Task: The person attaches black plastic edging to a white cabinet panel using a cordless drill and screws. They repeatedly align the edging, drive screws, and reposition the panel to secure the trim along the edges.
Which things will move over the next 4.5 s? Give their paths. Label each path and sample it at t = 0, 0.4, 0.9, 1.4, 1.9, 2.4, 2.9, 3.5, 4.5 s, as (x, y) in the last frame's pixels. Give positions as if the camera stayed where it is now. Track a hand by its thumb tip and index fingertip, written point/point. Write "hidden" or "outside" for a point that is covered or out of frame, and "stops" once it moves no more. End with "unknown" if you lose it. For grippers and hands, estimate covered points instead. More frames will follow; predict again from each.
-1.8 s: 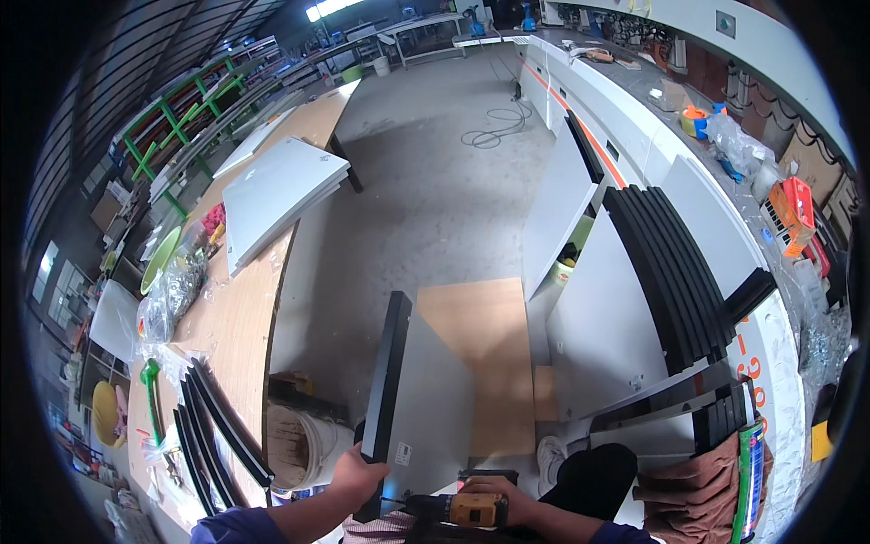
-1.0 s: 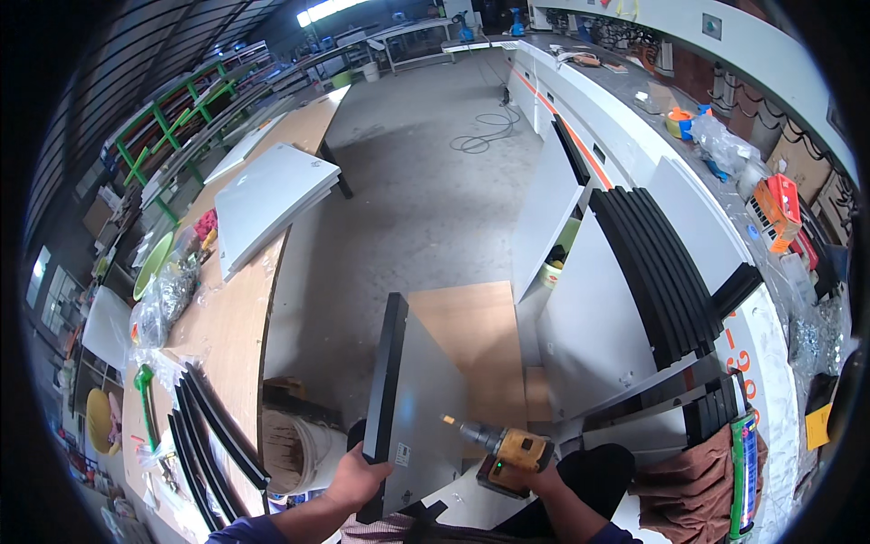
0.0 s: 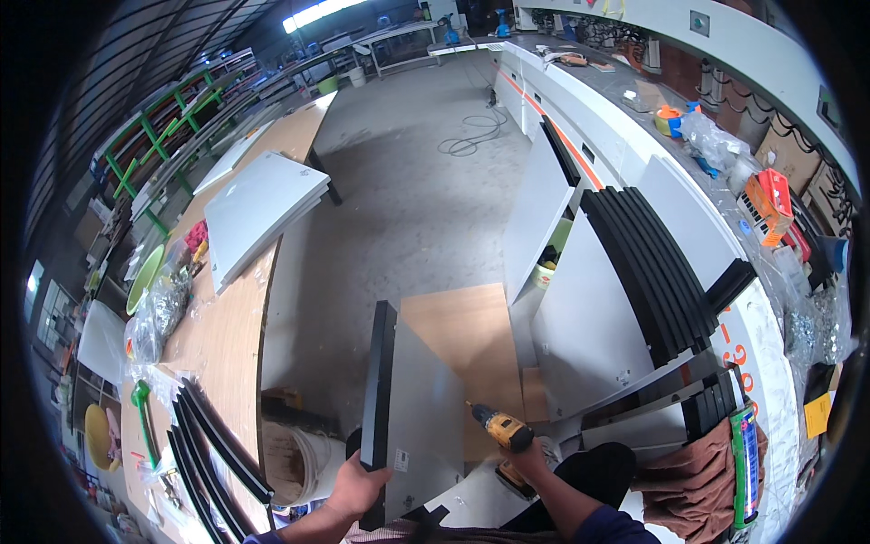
yellow and black cordless drill: (506, 434) (544, 438) (703, 413) (831, 218) (811, 220) stops
white panel with black edging: (412, 412) (411, 417) (420, 421) (421, 415) (413, 408) (416, 417) (417, 407) (488, 356) (480, 350)
left hand: (389, 470)/(382, 457) (387, 467)/(382, 453) (384, 458)/(384, 449) (387, 455)/(386, 447) (384, 464)/(379, 462) (395, 467)/(391, 451) (441, 444)/(442, 427) (457, 455)/(462, 448) (479, 461)/(464, 437)
right hand: (501, 448)/(506, 434) (528, 455)/(535, 434) (671, 439)/(693, 385) (830, 194)/(828, 192) (813, 202)/(812, 205) (814, 221)/(824, 225) (466, 523)/(480, 464) (521, 360)/(537, 357) (499, 342)/(512, 350)

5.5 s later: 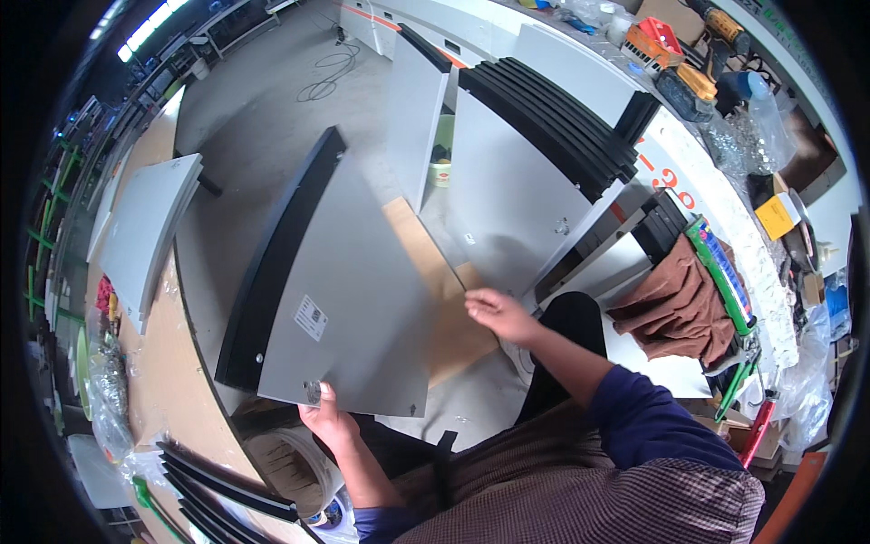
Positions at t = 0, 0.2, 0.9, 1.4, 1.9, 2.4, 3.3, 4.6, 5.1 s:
white panel with black edging: (343, 292) (348, 281) (435, 284) (465, 221) (483, 189) (495, 173) (483, 194) stops
left hand: (326, 382)/(314, 369) (315, 400)/(296, 377) (329, 245)/(323, 227) (390, 159)/(399, 155) (426, 151)/(431, 145) (474, 170)/(456, 163) (494, 336)/(494, 340) (431, 371)/(441, 356) (424, 367)/(442, 375)
right hand: (470, 310)/(467, 295) (476, 263)/(489, 229) (519, 340)/(512, 319) (512, 310)/(515, 282) (520, 292)/(529, 281) (539, 282)/(548, 272) (499, 304)/(495, 296) (473, 392)/(463, 388) (471, 421)/(462, 417)

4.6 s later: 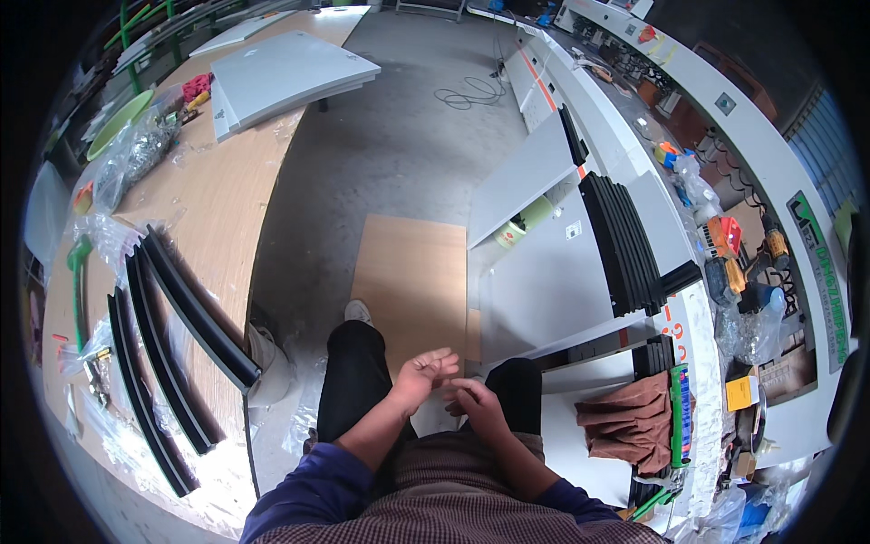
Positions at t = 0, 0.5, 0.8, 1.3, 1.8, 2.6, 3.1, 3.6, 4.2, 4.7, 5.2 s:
plain white cabinet panel: (288, 73) (288, 73) (288, 73) (288, 73) (288, 73) (286, 71) (294, 64) (308, 78) (321, 102) (349, 185) (315, 182)
black plastic edging strip: (194, 310) (194, 310) (194, 310) (194, 310) (162, 285) (170, 296) stops
left hand: (436, 356)/(448, 351) (432, 350)/(439, 365) (440, 339)/(452, 360) (336, 369)/(318, 318) (205, 366)/(192, 333) (278, 319)/(247, 281) (276, 326)/(250, 285) (271, 325)/(250, 285) (269, 326)/(246, 289) (213, 247)/(229, 226) (243, 327)/(254, 282)
right hand: (458, 392)/(450, 385) (444, 412)/(436, 406) (451, 413)/(442, 410) (392, 375)/(380, 372) (372, 343)/(361, 342) (268, 113)/(264, 129) (292, 86)/(291, 96) (328, 110)/(324, 115) (392, 190)/(378, 177) (469, 380)/(440, 350) (566, 268)/(582, 253)

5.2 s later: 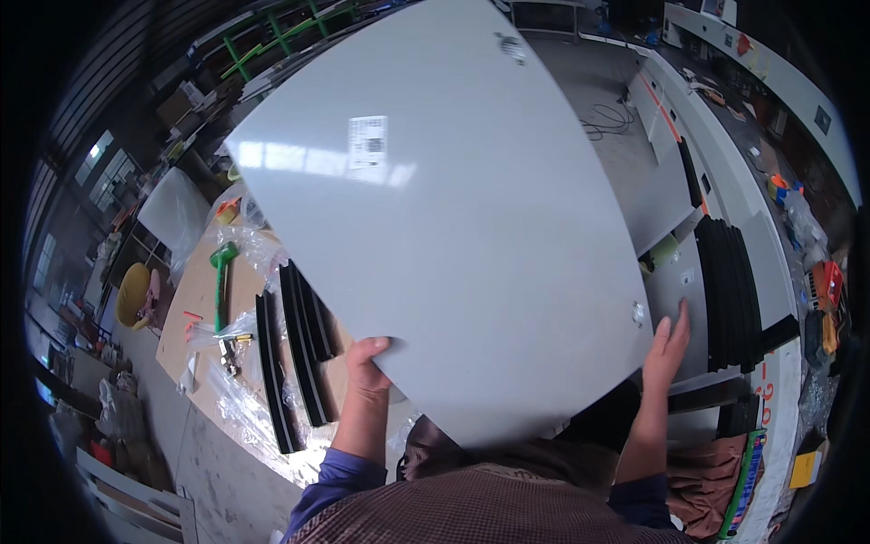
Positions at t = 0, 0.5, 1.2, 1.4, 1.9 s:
plain white cabinet panel: (449, 231) (474, 205) (452, 289) stops
left hand: (379, 341)/(393, 308) (383, 303)/(405, 279) (443, 413)/(457, 395) (438, 414)/(455, 396) (437, 412)/(454, 389)
right hand: (663, 319)/(681, 305) (721, 275)/(706, 290) (673, 207)/(674, 214) (660, 207)/(665, 210) (658, 203)/(661, 211)

